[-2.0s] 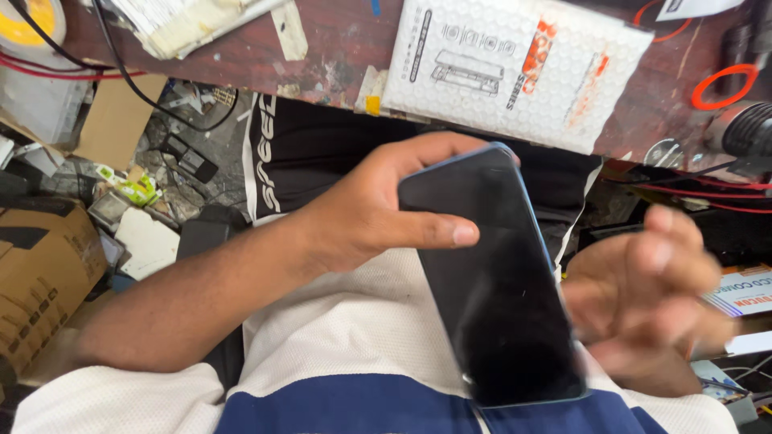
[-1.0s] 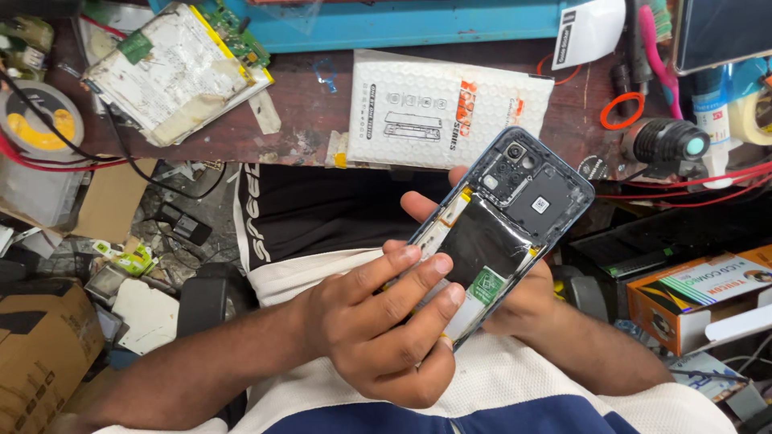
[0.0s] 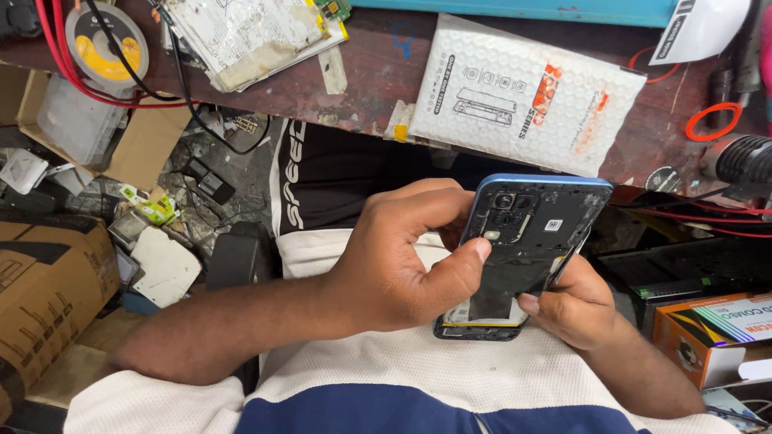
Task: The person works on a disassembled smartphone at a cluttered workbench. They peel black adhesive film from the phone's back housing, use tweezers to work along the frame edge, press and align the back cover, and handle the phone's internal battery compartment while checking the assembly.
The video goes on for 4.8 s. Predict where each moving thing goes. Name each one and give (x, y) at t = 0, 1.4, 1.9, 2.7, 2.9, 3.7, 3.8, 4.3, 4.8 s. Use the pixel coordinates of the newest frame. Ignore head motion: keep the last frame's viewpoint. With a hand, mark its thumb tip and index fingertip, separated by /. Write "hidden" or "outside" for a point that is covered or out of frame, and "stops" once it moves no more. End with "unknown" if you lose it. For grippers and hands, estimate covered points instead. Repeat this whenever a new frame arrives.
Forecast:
blue smartphone with back cover removed: (521, 251) (498, 297) (503, 310) (489, 299) (489, 296) (492, 290) (495, 285) (518, 264) (566, 235)
left hand: (478, 252)/(481, 237) (463, 297)/(464, 276) (494, 318)/(502, 291) (480, 293)/(487, 273) (478, 290)/(486, 270) (486, 286)/(490, 259) (485, 280)/(489, 256) (524, 255)/(527, 222) (633, 202)/(630, 154)
right hand: (533, 306)/(503, 262) (568, 287)/(465, 244) (518, 327)/(466, 291) (513, 306)/(450, 291) (513, 300)/(459, 290) (515, 282)/(460, 269) (517, 280)/(468, 268) (553, 250)/(459, 247) (652, 210)/(512, 195)

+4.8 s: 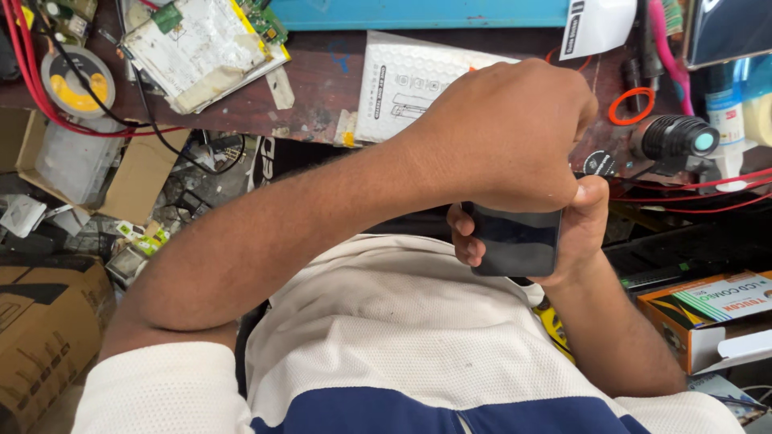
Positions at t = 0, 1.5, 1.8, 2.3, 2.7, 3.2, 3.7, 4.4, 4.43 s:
blue smartphone with back cover removed: (516, 217) (515, 193) (509, 188) (498, 194) (428, 238) (356, 249) (364, 239) (385, 244) (385, 244)
left hand: (565, 182)/(560, 142) (556, 157)/(545, 127) (539, 150)/(550, 119) (511, 177)/(516, 139) (422, 217)/(447, 165) (290, 167)/(332, 188) (311, 153)/(357, 175) (343, 148)/(393, 179) (342, 146)/(391, 177)
right hand: (583, 187)/(468, 188) (579, 165)/(463, 169) (577, 163)/(463, 170) (546, 183)/(441, 180) (441, 289)/(439, 186) (454, 232)/(391, 224) (433, 273)/(438, 246) (427, 186)/(430, 179) (424, 183)/(425, 177)

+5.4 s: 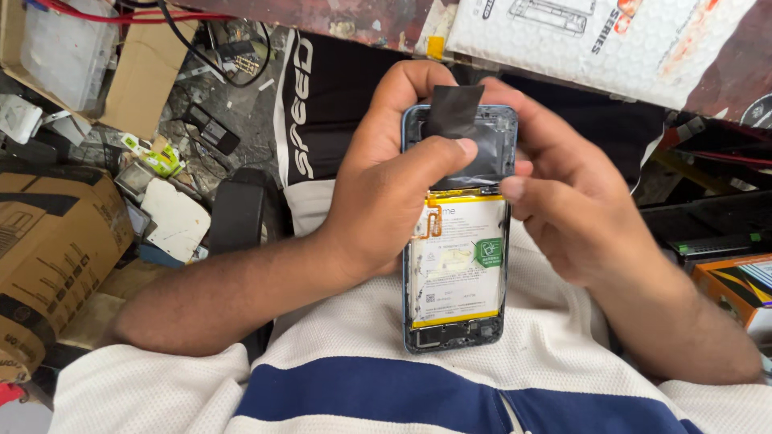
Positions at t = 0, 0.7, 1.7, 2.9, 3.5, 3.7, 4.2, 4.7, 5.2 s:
blue smartphone with back cover removed: (457, 227) (501, 227) (489, 232) (491, 254) (482, 276) (473, 275) (428, 260) (451, 250) (652, 170)
left hand: (458, 151)/(452, 98) (516, 142)/(525, 105) (465, 103)/(504, 62) (446, 134)/(521, 195) (469, 165)/(551, 206) (450, 164)/(531, 202) (346, 156)/(422, 169) (412, 216)/(467, 183) (543, 175)/(578, 188)
right hand: (511, 187)/(493, 93) (533, 175)/(514, 124) (580, 154)/(508, 107) (523, 268)/(504, 276) (527, 263)/(515, 249) (516, 271)/(515, 256) (498, 300)/(503, 254) (482, 285)/(488, 247) (642, 240)/(677, 204)

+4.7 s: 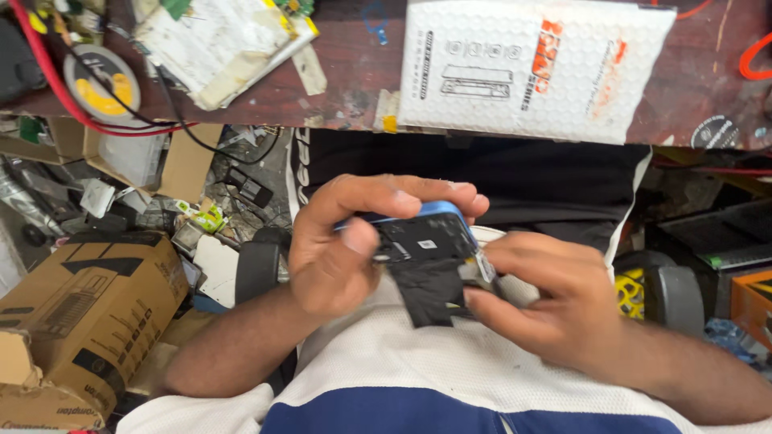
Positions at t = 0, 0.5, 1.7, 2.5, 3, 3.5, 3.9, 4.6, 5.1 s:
blue smartphone with back cover removed: (425, 263) (555, 181) (532, 103) (578, 101) (599, 22) outside (635, 17) (594, 29) (587, 36)
left hand: (368, 236)/(412, 208) (458, 196)/(461, 203) (483, 111)/(482, 85) (532, 71)/(526, 62) outside unknown
right hand: (471, 294)/(469, 260) (594, 239)/(599, 205) (577, 155)/(578, 115) (602, 110)/(600, 80) (657, 58)/(659, 17) (695, 30)/(693, 6) (686, 39)/(682, 8) (663, 53)/(660, 26) (656, 54)/(656, 22)

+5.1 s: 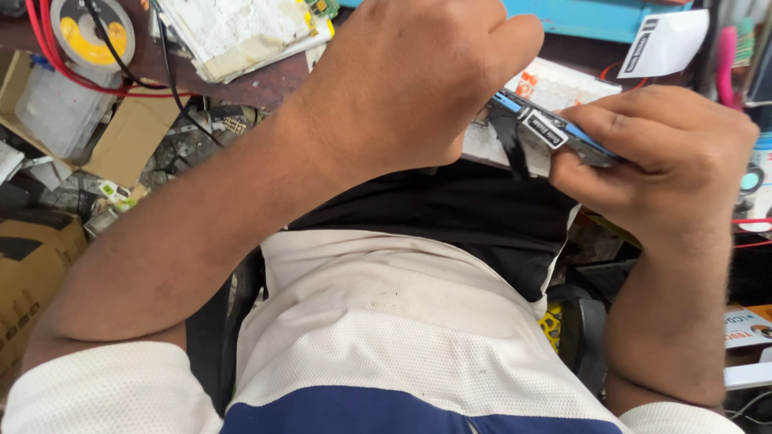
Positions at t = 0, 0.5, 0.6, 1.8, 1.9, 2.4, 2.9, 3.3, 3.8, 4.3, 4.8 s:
blue smartphone with back cover removed: (525, 118) (530, 127) (529, 131) (599, 139) (570, 165) (573, 184) (601, 185) (594, 180) (591, 181) (596, 180) (581, 173)
left hand: (459, 78)/(486, 63) (494, 80)/(489, 86) (493, 80)/(486, 88) (479, 149)/(534, 37) (467, 159)/(547, 69) (520, 229)/(487, 159) (526, 181)/(483, 130) (521, 193)/(482, 115) (516, 186)/(477, 103) (523, 183)/(476, 125) (514, 181)/(477, 116)
right hand: (574, 142)/(575, 118) (561, 147)/(563, 117) (561, 151)/(562, 123) (638, 179)/(606, 151) (597, 192)/(570, 160) (598, 228)/(561, 197) (597, 217)/(592, 198) (593, 215)/(586, 199) (585, 212)/(586, 196) (587, 206)/(585, 195) (593, 214)/(584, 192)

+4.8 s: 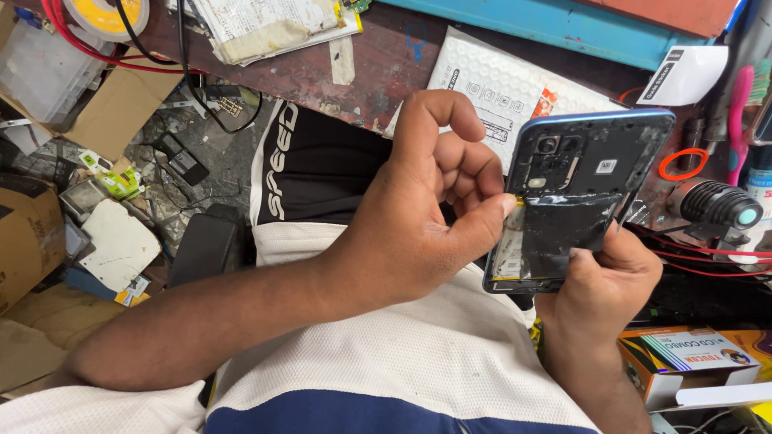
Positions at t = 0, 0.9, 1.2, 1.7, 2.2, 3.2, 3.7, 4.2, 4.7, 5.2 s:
blue smartphone with back cover removed: (567, 203) (588, 209) (598, 210) (617, 214) (604, 207) (592, 171) (539, 175) (568, 182) (554, 185) (534, 136)
left hand: (503, 208)/(473, 141) (503, 207)/(505, 121) (512, 210)/(512, 123) (523, 217)/(524, 139) (522, 201)/(521, 119) (513, 161)/(555, 73) (512, 175)/(542, 74) (549, 171)/(562, 150) (527, 169)/(541, 162) (503, 98)/(507, 90)
right hand: (574, 241)/(568, 218) (577, 237)/(573, 219) (581, 234)/(582, 216) (592, 234)/(591, 220) (581, 232)/(583, 219) (572, 217)/(579, 194) (569, 221)/(591, 199) (583, 210)/(622, 199) (570, 219)/(608, 202) (587, 168)/(594, 153)

